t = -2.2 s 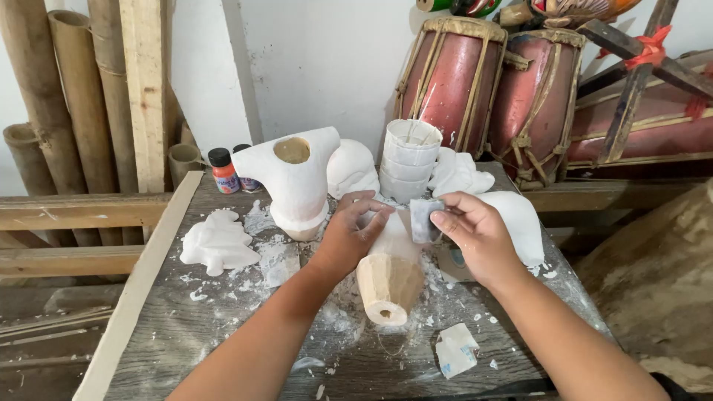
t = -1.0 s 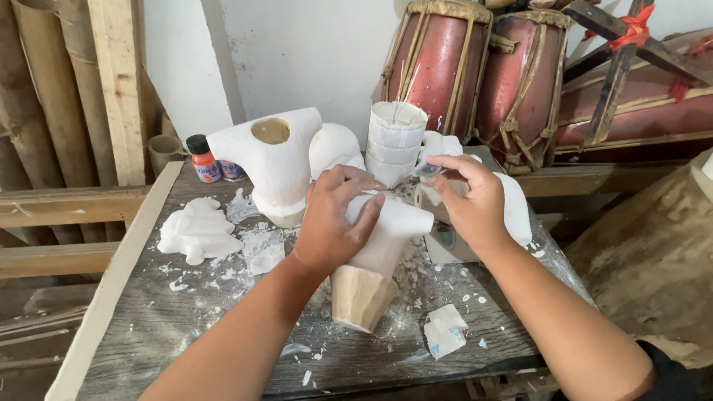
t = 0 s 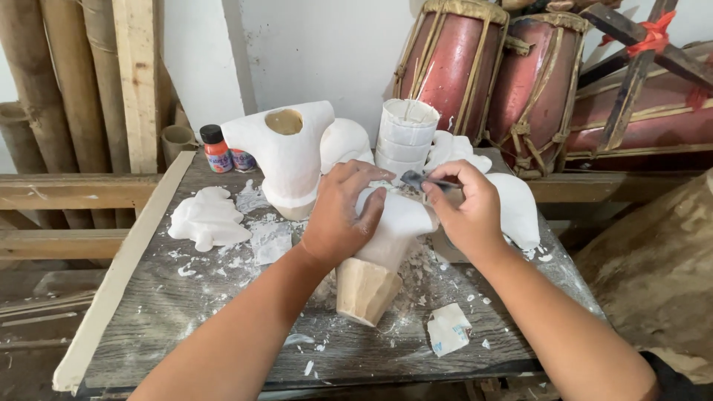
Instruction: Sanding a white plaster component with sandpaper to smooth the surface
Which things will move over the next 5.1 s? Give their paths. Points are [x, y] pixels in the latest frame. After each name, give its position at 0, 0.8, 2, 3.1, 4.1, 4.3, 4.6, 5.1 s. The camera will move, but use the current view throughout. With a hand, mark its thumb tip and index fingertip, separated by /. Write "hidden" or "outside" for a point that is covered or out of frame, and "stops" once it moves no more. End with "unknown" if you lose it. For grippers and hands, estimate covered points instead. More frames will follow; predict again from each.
folded gray sandpaper: [419, 182] [398, 213] [391, 213] [395, 203] [391, 220] [385, 237] [389, 230] [415, 196]
left hand: [381, 189]/[392, 177] [370, 190]/[377, 167] [370, 177]/[380, 163] [381, 178]/[376, 154] [380, 180]/[377, 155] stops
right hand: [426, 184]/[433, 178] [392, 222]/[387, 205] [406, 221]/[398, 224] [403, 212]/[395, 216] [404, 234]/[395, 236] [389, 254]/[379, 252] [398, 245]/[388, 246] [426, 207]/[417, 204]

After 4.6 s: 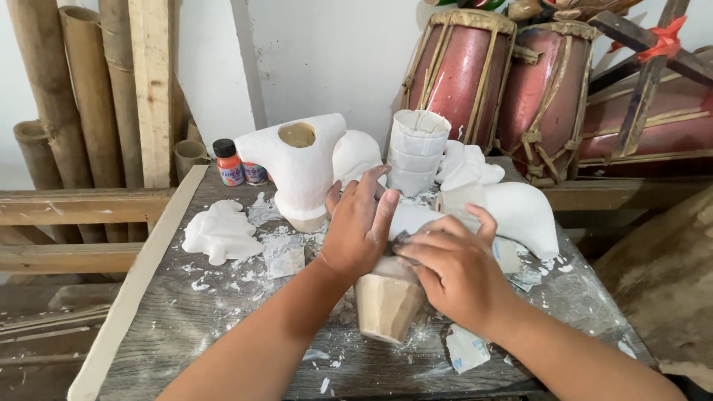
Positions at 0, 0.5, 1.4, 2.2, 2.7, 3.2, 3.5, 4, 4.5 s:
folded gray sandpaper: [402, 242] [427, 207] [418, 213] [405, 227] [403, 236] [421, 211] [408, 225] [407, 237] [451, 202]
right hand: [411, 257]/[401, 258] [439, 218]/[430, 215] [434, 221]/[426, 224] [422, 239]/[412, 243] [414, 252]/[404, 255] [439, 217]/[427, 218] [428, 237]/[414, 240] [423, 251]/[413, 253] [441, 200]/[437, 200]

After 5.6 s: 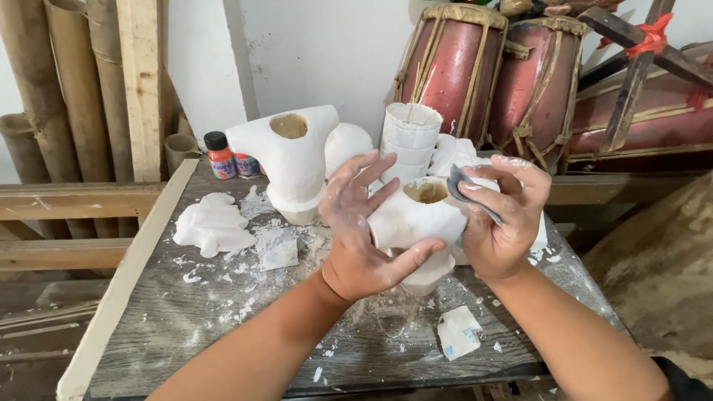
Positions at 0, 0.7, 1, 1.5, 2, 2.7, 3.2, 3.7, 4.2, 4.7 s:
white plaster-coated torso with faceted wooden base: [417, 228] [408, 206] [419, 212] [408, 216] [416, 210] [408, 207] [413, 205] stops
folded gray sandpaper: [468, 192] [450, 164] [439, 169] [424, 205] [448, 168] [428, 181] [428, 171] [430, 184] [432, 177] [433, 172]
left hand: [440, 249]/[357, 170] [431, 235]/[392, 168] [439, 243]/[405, 170] [429, 245]/[398, 172] [438, 245]/[397, 172] [429, 236]/[392, 169] [431, 238]/[396, 169] stops
right hand: [481, 211]/[466, 190] [460, 183]/[442, 168] [475, 186]/[446, 176] [450, 213]/[422, 203] [475, 195]/[449, 172] [445, 209]/[429, 191] [462, 190]/[439, 175] [453, 208]/[431, 187] [470, 195]/[437, 176] [456, 192]/[440, 175]

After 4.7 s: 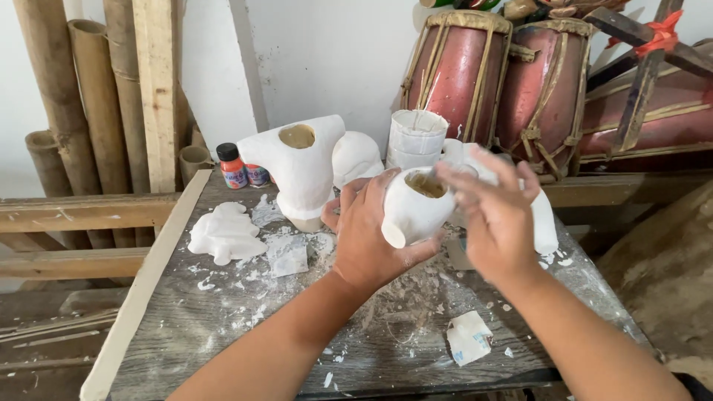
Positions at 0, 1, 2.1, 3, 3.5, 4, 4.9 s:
folded gray sandpaper: [436, 175] [453, 171] [424, 197] [434, 185] [405, 226] [442, 174] [449, 179]
left hand: [438, 243]/[399, 173] [446, 250]/[409, 176] [441, 244]/[405, 176] [438, 242]/[404, 174] [449, 243]/[411, 183] [439, 240]/[400, 174] [446, 249]/[408, 176]
right hand: [460, 194]/[443, 178] [473, 182]/[453, 167] [449, 224]/[429, 200] [455, 207]/[436, 187] [435, 244]/[413, 225] [465, 203]/[446, 179] [474, 183]/[452, 170]

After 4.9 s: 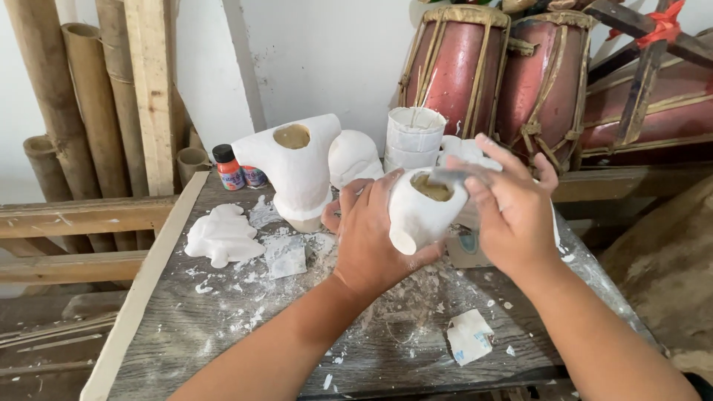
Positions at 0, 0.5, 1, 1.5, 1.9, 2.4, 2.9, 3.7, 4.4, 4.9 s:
white plaster-coated torso with faceted wooden base: [424, 211] [433, 218] [427, 216] [430, 217] [425, 223] [434, 229] [434, 234] [438, 227] [417, 210] [403, 211]
folded gray sandpaper: [446, 176] [468, 169] [467, 171] [446, 162] [419, 181] [426, 185] [420, 197] [440, 172] hidden hidden
left hand: [443, 247]/[404, 173] [445, 249]/[409, 178] [445, 253]/[401, 168] [448, 248]/[411, 180] [446, 249]/[413, 179] [452, 261]/[416, 186] [457, 261]/[416, 184] [454, 258]/[415, 184] [438, 239]/[386, 177] [429, 250]/[364, 175]
right hand: [471, 180]/[448, 166] [478, 177]/[456, 166] [443, 168]/[437, 177] [457, 161]/[432, 165] [441, 186]/[414, 181] [449, 187]/[425, 179] [446, 206]/[414, 202] [457, 179]/[433, 171] [462, 148]/[451, 145] [494, 152]/[461, 130]

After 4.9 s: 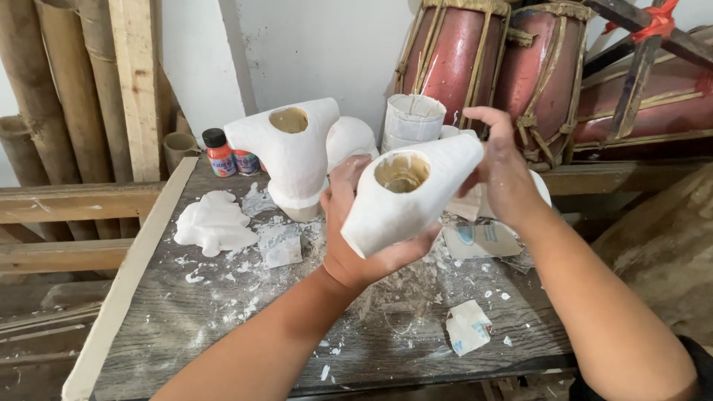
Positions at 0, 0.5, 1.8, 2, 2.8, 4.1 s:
white plaster-coated torso with faceted wooden base: [407, 198] [390, 187] [372, 184] stops
plaster-caked reddish sandpaper with white and blue backing: [468, 327] [471, 331] [438, 188] [440, 193] [460, 203] [442, 204]
left hand: [432, 238]/[366, 161] [420, 206]/[357, 161] [397, 182]/[365, 157] stops
right hand: [502, 139]/[465, 118] [463, 331]/[451, 292] [449, 195]/[447, 194] [448, 191]/[448, 191] [458, 184]/[466, 190] [448, 219]/[421, 192]

